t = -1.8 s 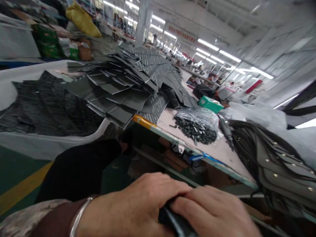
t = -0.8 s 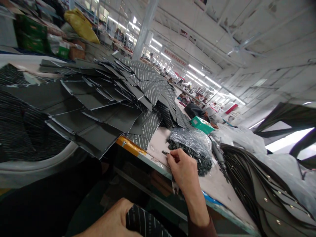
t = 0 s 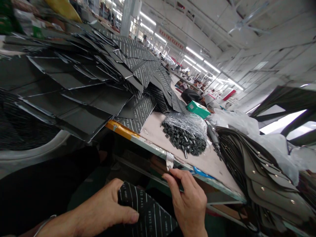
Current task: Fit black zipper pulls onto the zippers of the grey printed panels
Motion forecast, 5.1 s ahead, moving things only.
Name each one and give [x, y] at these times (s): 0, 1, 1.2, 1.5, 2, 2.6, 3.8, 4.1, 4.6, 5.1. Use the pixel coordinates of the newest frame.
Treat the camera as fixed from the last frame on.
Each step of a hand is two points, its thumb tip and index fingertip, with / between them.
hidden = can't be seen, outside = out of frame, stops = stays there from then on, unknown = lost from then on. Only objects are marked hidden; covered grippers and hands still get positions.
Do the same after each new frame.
grey printed zipper panel: [147, 212] [153, 207] [150, 206] [156, 196] [152, 190] [154, 187] [157, 187] stops
left hand: [138, 223]/[141, 220] [163, 199]/[156, 205] [165, 194]/[157, 200] [167, 193]/[164, 192] [166, 170]/[154, 186] [169, 174]/[165, 182] [173, 172]/[176, 183] [172, 172]/[174, 184] [172, 172]/[169, 180] [172, 173]/[171, 180]
right hand: [168, 174]/[168, 174] [163, 207]/[161, 202] [163, 213]/[157, 210] [167, 202]/[168, 196] [181, 189]/[172, 203] [175, 180]/[171, 199] [175, 175]/[172, 194] stops

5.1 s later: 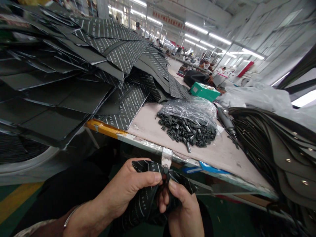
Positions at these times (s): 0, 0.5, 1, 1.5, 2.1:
right hand: [171, 179]/[166, 202] [170, 174]/[165, 187] [169, 178]/[164, 187] [170, 178]/[164, 188] [170, 180]/[163, 191]

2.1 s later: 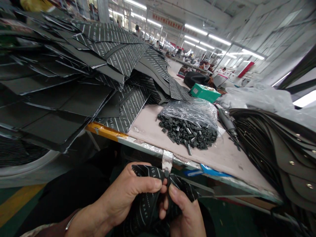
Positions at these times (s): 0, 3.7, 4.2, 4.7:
grey printed zipper panel: [118, 49] hidden [105, 163] [135, 197]

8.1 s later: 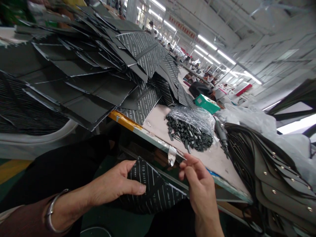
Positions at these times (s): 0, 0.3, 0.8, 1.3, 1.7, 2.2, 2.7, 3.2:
grey printed zipper panel: [152, 190] [157, 193] [153, 189] [155, 180] [153, 178] [154, 177] stops
left hand: [148, 192]/[151, 184] [160, 197]/[159, 188] [168, 179]/[161, 183] [169, 167]/[162, 180] [169, 164]/[161, 179] [171, 164]/[163, 179] [172, 164]/[165, 178] [173, 164]/[167, 179]
right hand: [183, 168]/[181, 159] [165, 190]/[164, 184] [168, 196]/[165, 195] [177, 185]/[172, 188] [178, 171]/[173, 189] [176, 168]/[172, 184] stops

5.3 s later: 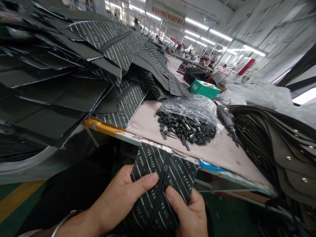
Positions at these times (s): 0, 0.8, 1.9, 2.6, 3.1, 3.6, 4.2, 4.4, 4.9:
grey printed zipper panel: [160, 188] [77, 168] [119, 212] [127, 223] [132, 230] [135, 224] [143, 221] [147, 219] [135, 206]
black zipper pull: hidden hidden hidden hidden [163, 182] [161, 172] [164, 168] stops
right hand: [167, 190]/[164, 186] outside [144, 182]/[143, 173] unknown

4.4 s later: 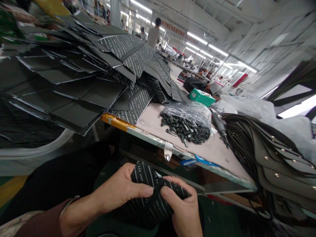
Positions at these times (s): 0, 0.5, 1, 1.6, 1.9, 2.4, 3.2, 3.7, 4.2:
grey printed zipper panel: [154, 194] [146, 183] [153, 180] [148, 176] [149, 175] [152, 173] [161, 172] stops
left hand: [157, 193]/[157, 190] [161, 171]/[153, 179] [162, 168]/[158, 178] [165, 160]/[159, 174] [167, 160]/[166, 175] [170, 159]/[168, 174] [162, 173]/[164, 175] [173, 157]/[170, 163] [169, 162]/[168, 169]
right hand: [164, 188]/[163, 179] [163, 198]/[156, 199] [172, 189]/[170, 189] [173, 167]/[168, 187] [172, 165]/[168, 185] [172, 162]/[168, 182] [171, 179]/[167, 173] [168, 164]/[166, 178] [168, 167]/[164, 176]

